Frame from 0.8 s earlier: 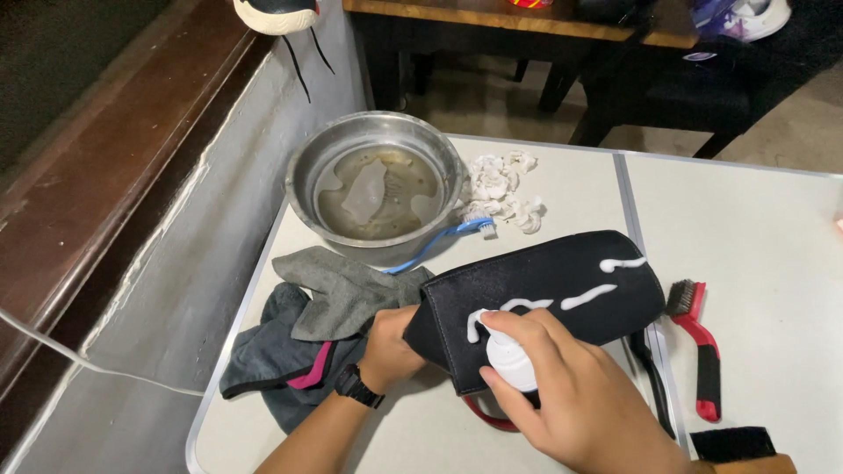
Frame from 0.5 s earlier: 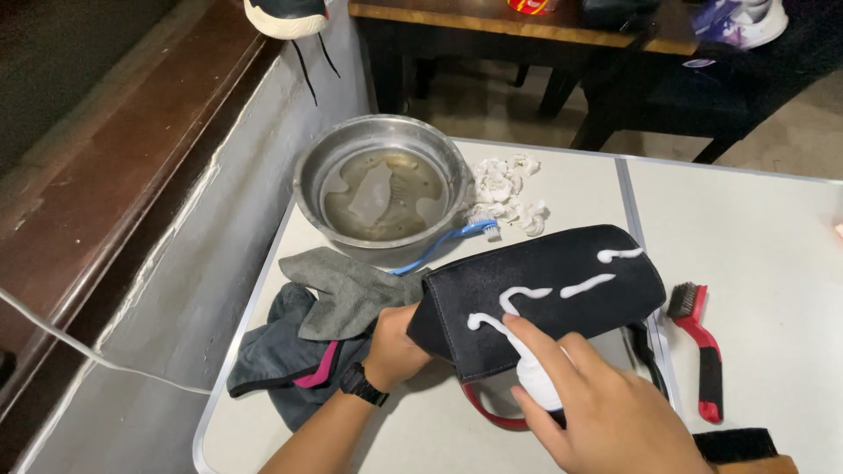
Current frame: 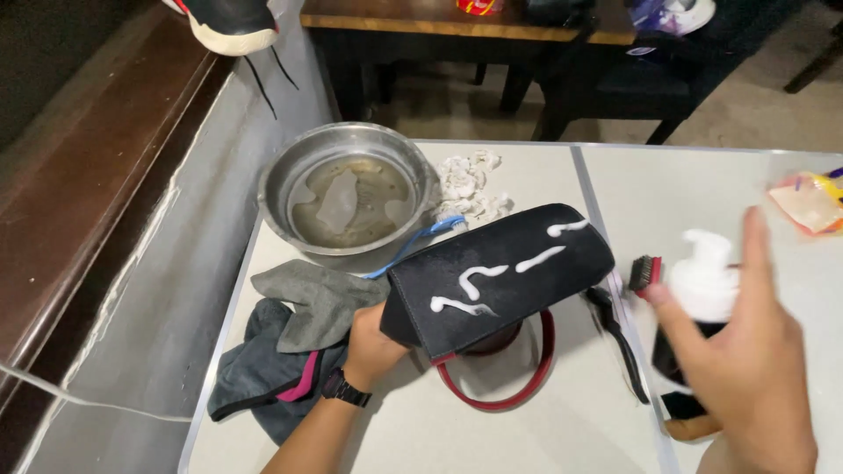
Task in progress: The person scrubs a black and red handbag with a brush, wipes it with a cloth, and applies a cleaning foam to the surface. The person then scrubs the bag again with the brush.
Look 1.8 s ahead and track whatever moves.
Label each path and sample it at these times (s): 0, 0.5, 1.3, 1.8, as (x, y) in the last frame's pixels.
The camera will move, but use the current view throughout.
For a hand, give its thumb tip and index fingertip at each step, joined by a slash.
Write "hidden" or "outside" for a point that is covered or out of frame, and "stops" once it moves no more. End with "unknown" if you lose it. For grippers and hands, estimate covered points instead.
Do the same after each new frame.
black foam bottle with white pump: (695, 309) (769, 316) stops
right hand: (651, 297)/(741, 218) (752, 302)/outside (716, 423)/(801, 385) (666, 421)/(757, 374)

